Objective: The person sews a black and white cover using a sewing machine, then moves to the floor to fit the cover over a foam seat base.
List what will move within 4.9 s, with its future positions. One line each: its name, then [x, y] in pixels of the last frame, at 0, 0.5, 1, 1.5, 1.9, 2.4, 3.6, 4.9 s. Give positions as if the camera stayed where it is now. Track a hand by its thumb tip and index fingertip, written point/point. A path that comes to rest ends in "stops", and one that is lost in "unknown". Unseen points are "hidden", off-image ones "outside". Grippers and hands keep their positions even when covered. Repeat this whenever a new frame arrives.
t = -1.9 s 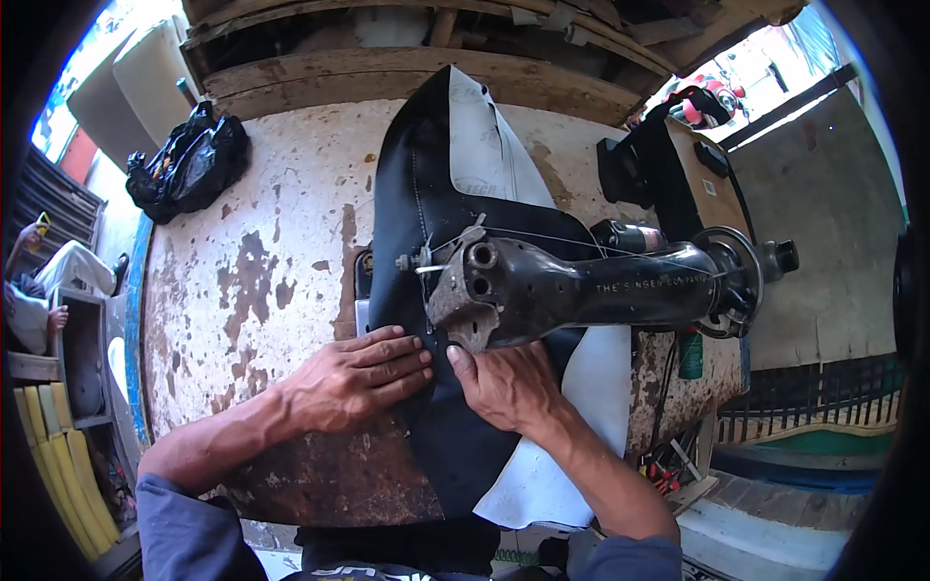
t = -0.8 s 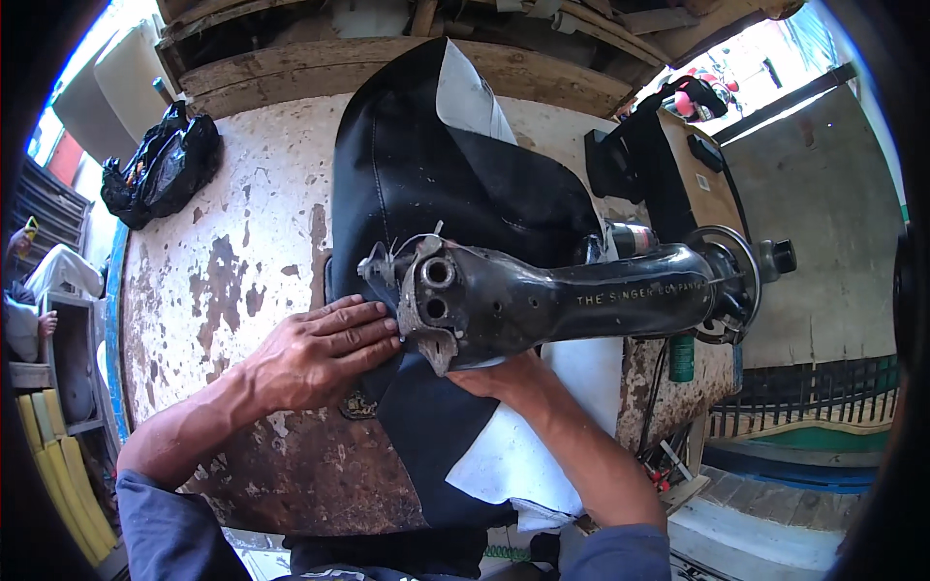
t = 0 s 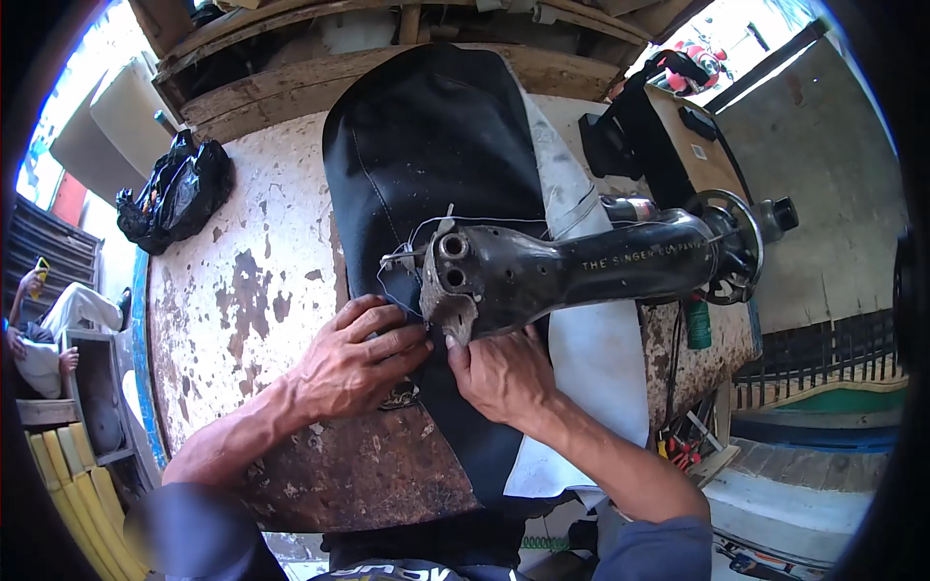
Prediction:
black and white seat cover: [472, 254] [466, 251] [453, 242] [454, 236] [437, 233] [433, 227] [435, 188] [230, 396]
left hand: [393, 376]/[428, 348] [400, 382]/[424, 356] [398, 380]/[426, 348] [393, 377]/[419, 345] [397, 381]/[424, 346] [395, 372]/[423, 338] [292, 78]/[281, 77] [329, 515]/[325, 501]
right hand: [453, 347]/[460, 324] [452, 339]/[453, 310] [461, 322]/[449, 302] [455, 323]/[439, 289] [454, 308]/[430, 250] [474, 242]/[428, 228] [532, 218]/[447, 209] [558, 329]/[562, 301]

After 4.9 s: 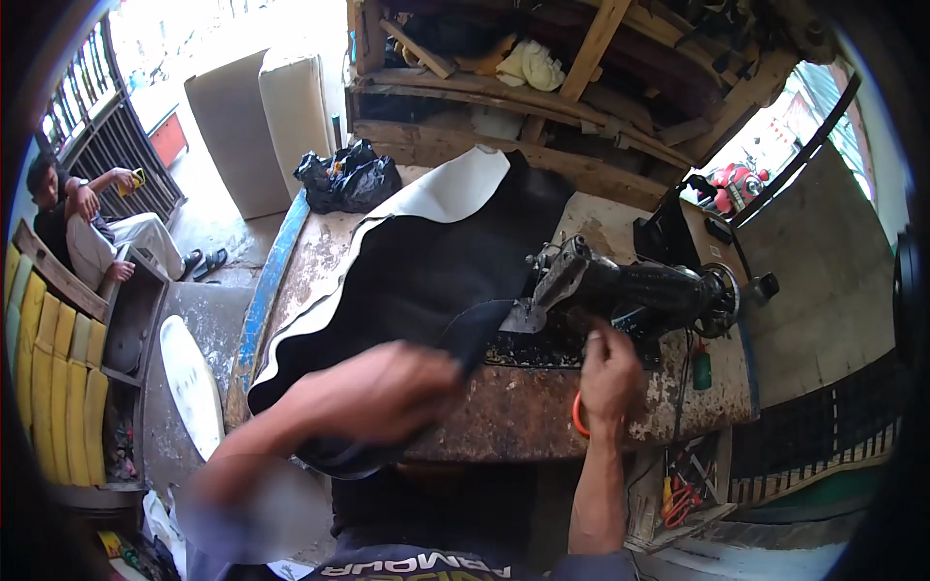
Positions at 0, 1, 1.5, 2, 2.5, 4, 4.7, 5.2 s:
black and white seat cover: [407, 298] [353, 332] [355, 342] [332, 331] [265, 518] [523, 418] [524, 422] [536, 413]
orange-handled scissors: [581, 408] [588, 394] [438, 375] [530, 400] [631, 421] hidden hidden hidden
left hand: [436, 411]/[436, 400] [307, 294]/[301, 254] [237, 286]/[230, 273] [226, 288]/[222, 278] [148, 423]/[121, 415] [505, 382]/[519, 327] stops
right hand: [606, 330]/[610, 314] [586, 421]/[608, 392] [502, 381]/[461, 379] [582, 407]/[606, 367] [358, 550]/[336, 519] [595, 318]/[598, 300] [543, 268]/[536, 253] [706, 266]/[698, 273]

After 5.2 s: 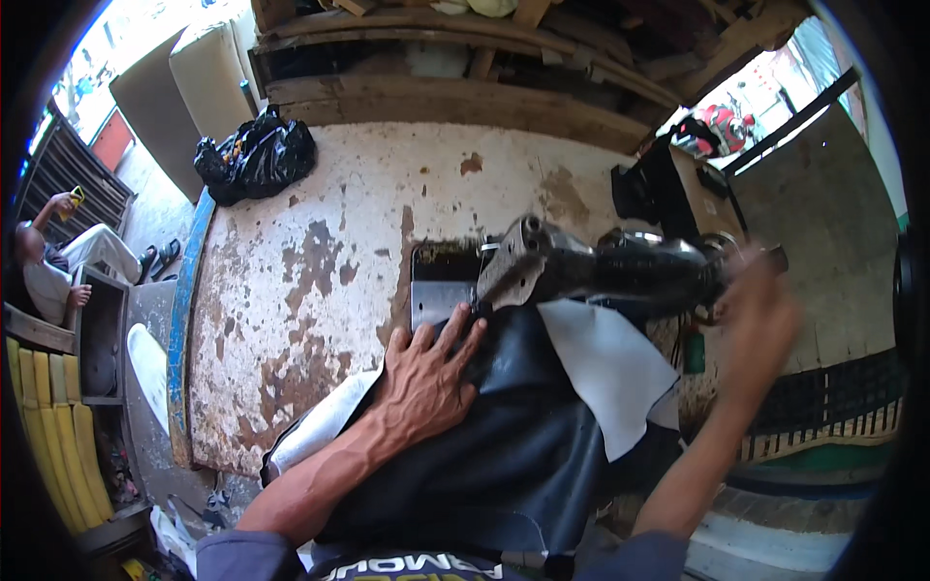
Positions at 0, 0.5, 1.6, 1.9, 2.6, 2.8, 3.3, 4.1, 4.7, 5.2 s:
black and white seat cover: [501, 421] [501, 424] [472, 416] [473, 417] [482, 413] [487, 415] [503, 402] [510, 402] [511, 395] [522, 384]
left hand: [460, 388]/[480, 323] [463, 385]/[483, 321] [417, 376]/[469, 357] [422, 371]/[473, 347] [426, 361]/[475, 338] [426, 363]/[475, 342] [432, 371]/[475, 343] stops
right hand: [718, 246]/[706, 251] [751, 252]/[735, 269] [482, 382]/[494, 340] [491, 368]/[501, 326] [499, 345]/[500, 318] [498, 338]/[497, 332] [506, 322]/[503, 294] [497, 360]/[518, 316] [509, 349]/[523, 319] [510, 345]/[523, 330]

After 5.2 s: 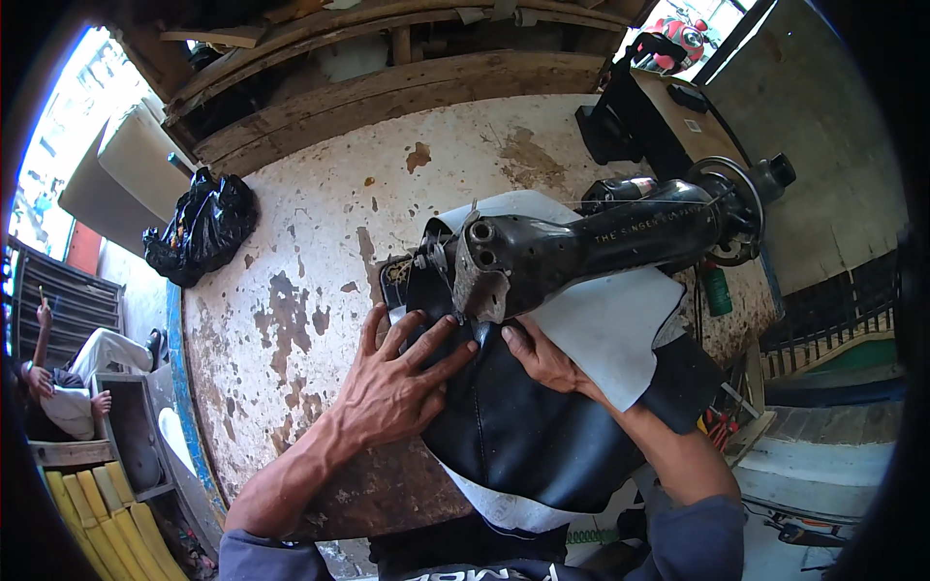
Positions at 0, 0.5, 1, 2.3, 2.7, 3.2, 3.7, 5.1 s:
black and white seat cover: [538, 378] [544, 366] [538, 352] [542, 325] [545, 316] [538, 308] [539, 306] [539, 285]
left hand: [434, 395]/[474, 353] [437, 401]/[475, 357] [437, 397]/[473, 351] [440, 403]/[476, 363] [441, 400]/[476, 361] [441, 399]/[474, 367] [443, 394]/[474, 363] [451, 419]/[479, 395]
right hand: [514, 338]/[525, 317] [519, 323]/[526, 283] [525, 302]/[516, 266] [496, 325]/[491, 293] [501, 316]/[496, 280] [519, 312]/[517, 269] [496, 304]/[488, 260] [493, 322]/[478, 277]

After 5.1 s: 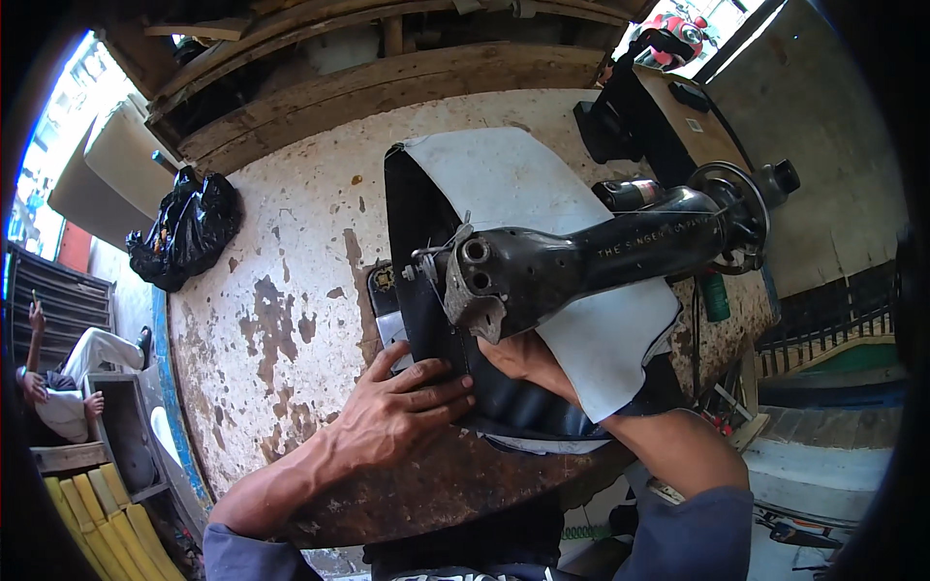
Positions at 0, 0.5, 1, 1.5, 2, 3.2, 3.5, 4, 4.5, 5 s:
black and white seat cover: [530, 290] [524, 279] [518, 253] [514, 238] [513, 239] [512, 231] [513, 227] [519, 243] [516, 246] [518, 256]
left hand: [440, 428]/[468, 404] [446, 414]/[469, 385] [444, 406]/[467, 366] [438, 393]/[462, 352] [447, 408]/[460, 388] [442, 391]/[460, 346] [441, 383]/[457, 340] [456, 382]/[466, 350] [446, 394]/[463, 348] [441, 390]/[456, 351]
right hand: [482, 326]/[467, 281] [483, 316]/[472, 269] [484, 311]/[473, 264] [480, 303]/[468, 259] [478, 298]/[467, 255] [481, 292]/[470, 255] [494, 349]/[482, 310] [510, 387]/[479, 354] [512, 394]/[488, 357] [497, 404]/[478, 358]

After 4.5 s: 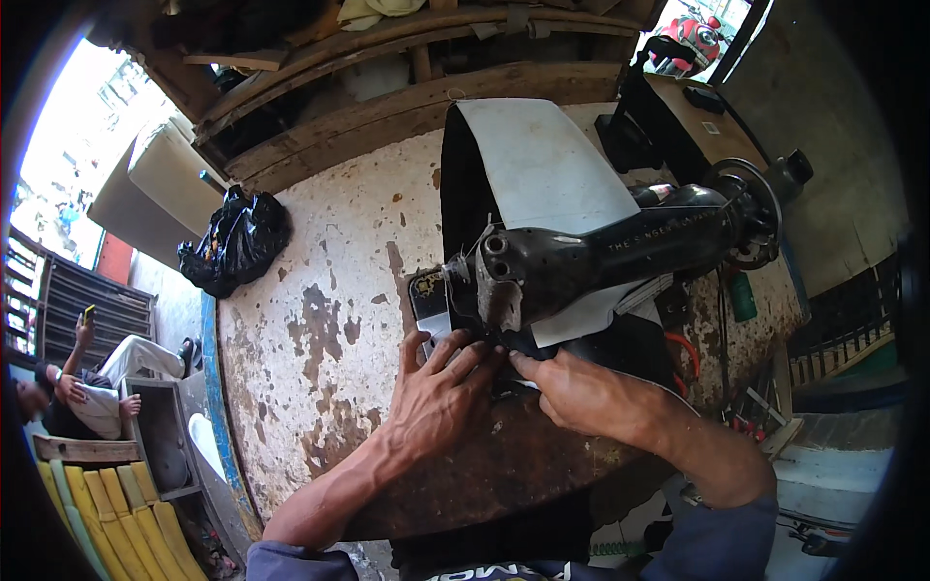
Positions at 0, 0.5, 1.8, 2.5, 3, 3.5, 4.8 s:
black and white seat cover: [545, 254] [547, 263] [553, 271] [562, 291] [561, 300] [563, 296] [560, 280]
left hand: [481, 395]/[497, 351] [476, 391]/[491, 353] [486, 406]/[497, 360] [482, 399]/[494, 367] [490, 419]/[501, 379] [483, 412]/[498, 367] [485, 390]/[497, 353]
right hand: [544, 394]/[521, 359] [529, 404]/[512, 361] [519, 418]/[508, 364] [549, 409]/[530, 389] [539, 416]/[529, 398] [534, 403]/[530, 391] [525, 380]/[521, 365]

